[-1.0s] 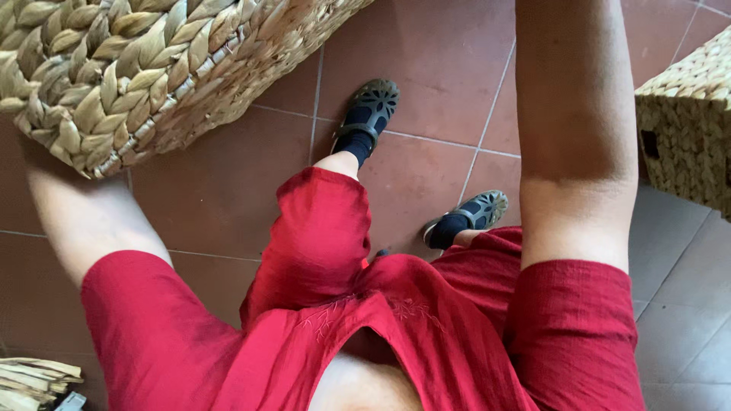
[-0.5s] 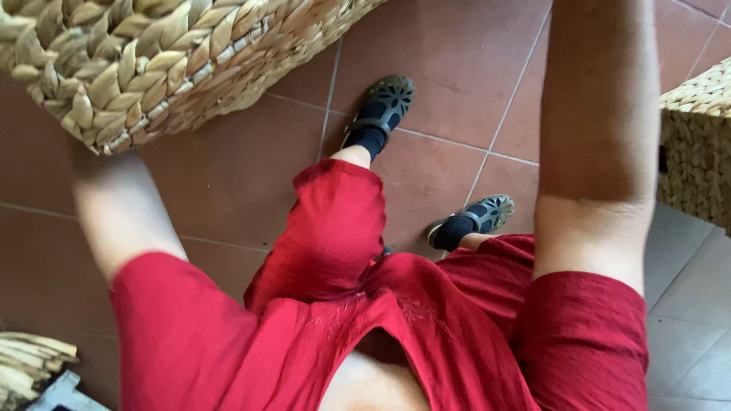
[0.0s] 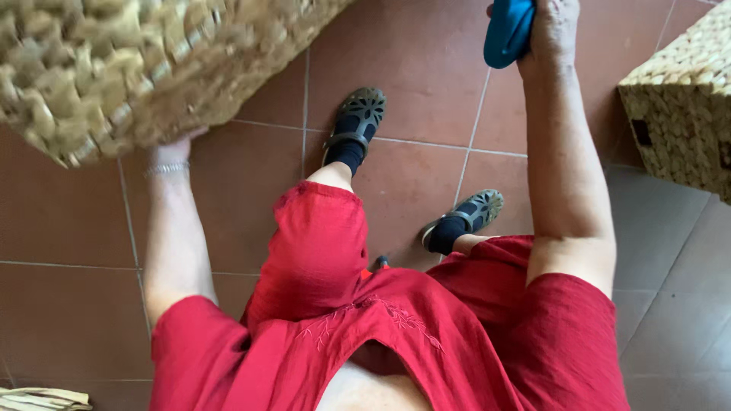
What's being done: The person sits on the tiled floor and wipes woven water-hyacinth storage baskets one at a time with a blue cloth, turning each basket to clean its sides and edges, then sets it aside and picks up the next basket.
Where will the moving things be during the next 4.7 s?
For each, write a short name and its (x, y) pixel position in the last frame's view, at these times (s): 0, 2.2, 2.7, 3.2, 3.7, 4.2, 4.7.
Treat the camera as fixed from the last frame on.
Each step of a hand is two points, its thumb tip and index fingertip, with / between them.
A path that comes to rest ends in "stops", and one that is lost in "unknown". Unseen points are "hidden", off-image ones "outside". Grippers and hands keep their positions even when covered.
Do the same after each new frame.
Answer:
blue cloth: hidden (658, 309) outside outside outside (514, 321) (409, 245)
woven water-hyacinth basket: hidden hidden hidden outside outside (618, 162) (513, 157)

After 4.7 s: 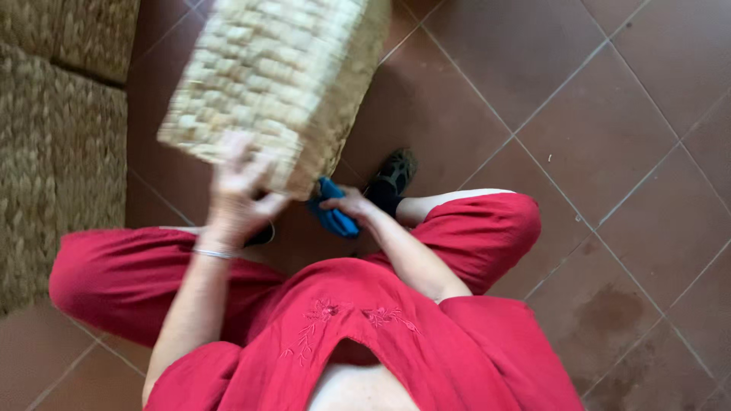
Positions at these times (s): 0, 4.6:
woven water-hyacinth basket: (280, 86) (301, 143)
left hand: (282, 194)/(271, 157) (222, 134)/(242, 145)

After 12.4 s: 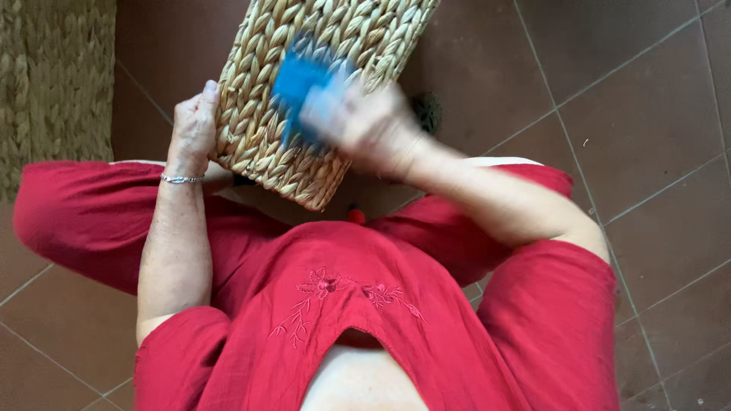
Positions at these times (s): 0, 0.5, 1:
woven water-hyacinth basket: (314, 91) (317, 81) (333, 71)
left hand: (211, 84)/(234, 97) (213, 64)/(227, 64) outside

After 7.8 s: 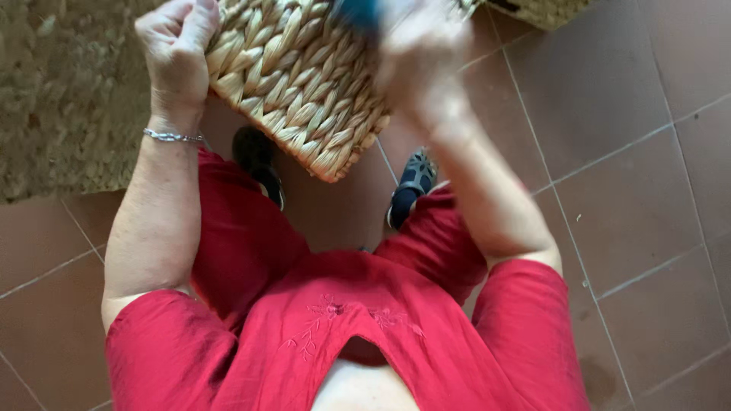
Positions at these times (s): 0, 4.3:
woven water-hyacinth basket: (311, 80) (323, 68)
left hand: outside/(218, 33) (225, 14)/(232, 41)

